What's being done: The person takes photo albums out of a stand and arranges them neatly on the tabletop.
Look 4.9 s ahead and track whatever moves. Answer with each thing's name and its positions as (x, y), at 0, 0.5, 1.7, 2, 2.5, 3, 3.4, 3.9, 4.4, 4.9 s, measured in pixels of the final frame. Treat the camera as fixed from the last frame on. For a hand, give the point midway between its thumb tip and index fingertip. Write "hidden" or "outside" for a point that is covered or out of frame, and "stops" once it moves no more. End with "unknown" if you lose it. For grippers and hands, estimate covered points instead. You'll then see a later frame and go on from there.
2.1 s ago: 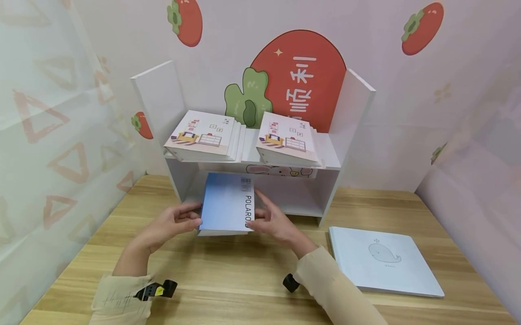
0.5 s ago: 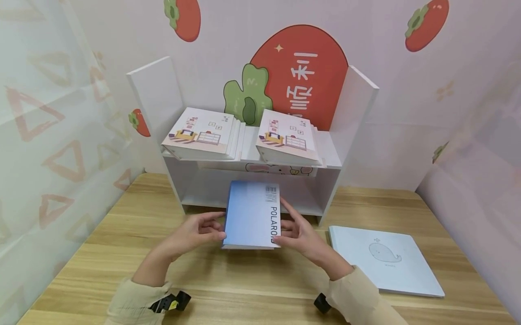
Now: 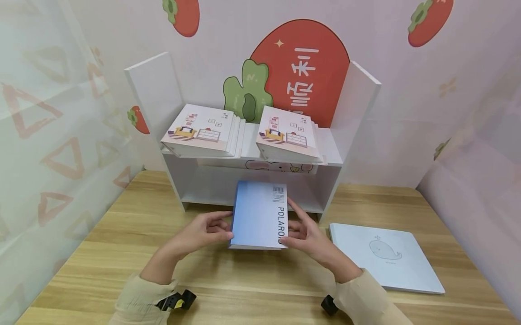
blue Polaroid photo album: (260, 215) (267, 220) (285, 232) (289, 235) (295, 240) (296, 243) (300, 247) (301, 250) stops
left hand: (231, 225) (239, 229) (257, 240) (261, 242) (267, 247) (270, 249) (274, 252) (275, 255) (278, 259) (275, 259)
right hand: (284, 219) (292, 223) (309, 238) (313, 240) (319, 247) (322, 249) (325, 252) stops

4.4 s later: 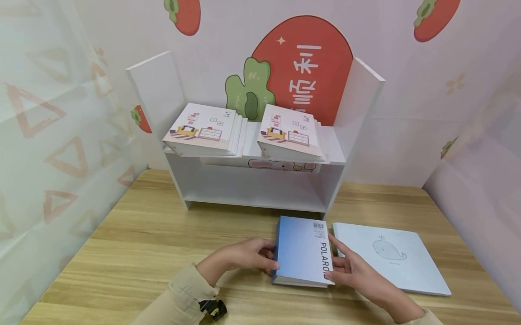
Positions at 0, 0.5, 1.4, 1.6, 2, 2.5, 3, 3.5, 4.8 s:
left hand: (279, 259) (277, 258) (278, 258) (278, 258) (280, 263) (277, 246) (259, 220) (253, 193) (259, 149)
right hand: (329, 254) (328, 254) (325, 266) (325, 266) (330, 261) (337, 251) (339, 233) (341, 203) (332, 161)

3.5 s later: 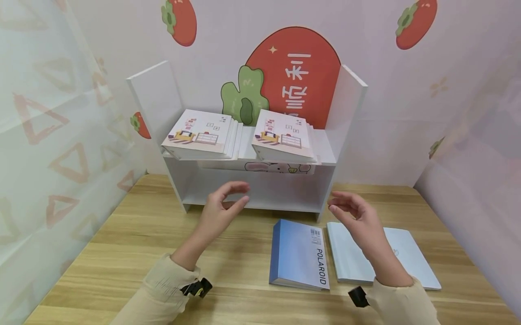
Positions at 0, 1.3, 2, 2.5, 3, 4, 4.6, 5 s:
left hand: (248, 193) (253, 152) (258, 147) (258, 147) (256, 152) (255, 150) (256, 152) (256, 155)
right hand: (332, 201) (322, 161) (315, 160) (312, 160) (315, 165) stops

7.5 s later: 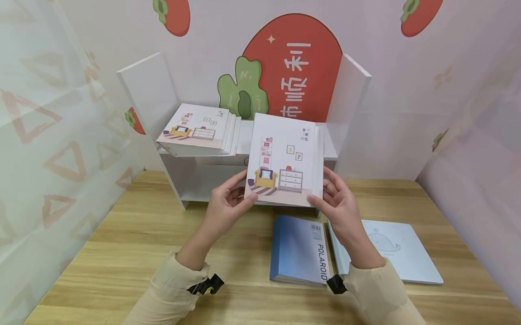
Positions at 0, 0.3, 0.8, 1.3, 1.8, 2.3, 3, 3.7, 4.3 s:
white album with living-room illustration: (283, 160) (283, 164) (281, 173) (275, 180) (267, 189) (261, 199) (259, 205) (255, 212) (246, 224)
left hand: (253, 184) (252, 188) (248, 198) (240, 207) (232, 217) (227, 224) (226, 230) (224, 232) (215, 244)
right hand: (316, 182) (316, 184) (315, 194) (309, 201) (301, 209) (295, 215) (291, 222) (282, 227) (272, 237)

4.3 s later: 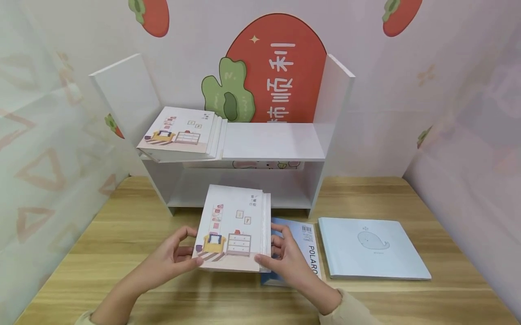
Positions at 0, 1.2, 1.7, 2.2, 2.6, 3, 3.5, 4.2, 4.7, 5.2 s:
white album with living-room illustration: (234, 228) (220, 245) (217, 251) (215, 253) (217, 257) (218, 257) (218, 259) stops
left hand: (202, 251) (187, 267) (183, 272) (182, 274) (183, 276) (184, 275) (187, 277) (188, 281) (189, 279) (184, 261)
right hand: (260, 241) (246, 256) (244, 262) (243, 267) (243, 269) (243, 270) (243, 278) (248, 285) (249, 286) (244, 289)

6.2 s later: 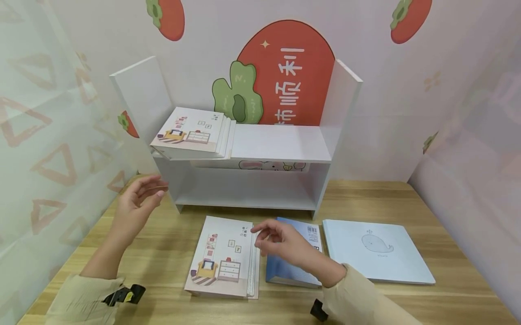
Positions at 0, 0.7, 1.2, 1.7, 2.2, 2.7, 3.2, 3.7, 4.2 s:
left hand: (160, 185) (152, 157) (153, 149) stops
right hand: (253, 240) (254, 184) (239, 165) (226, 160) (223, 161) (223, 162) (222, 154) stops

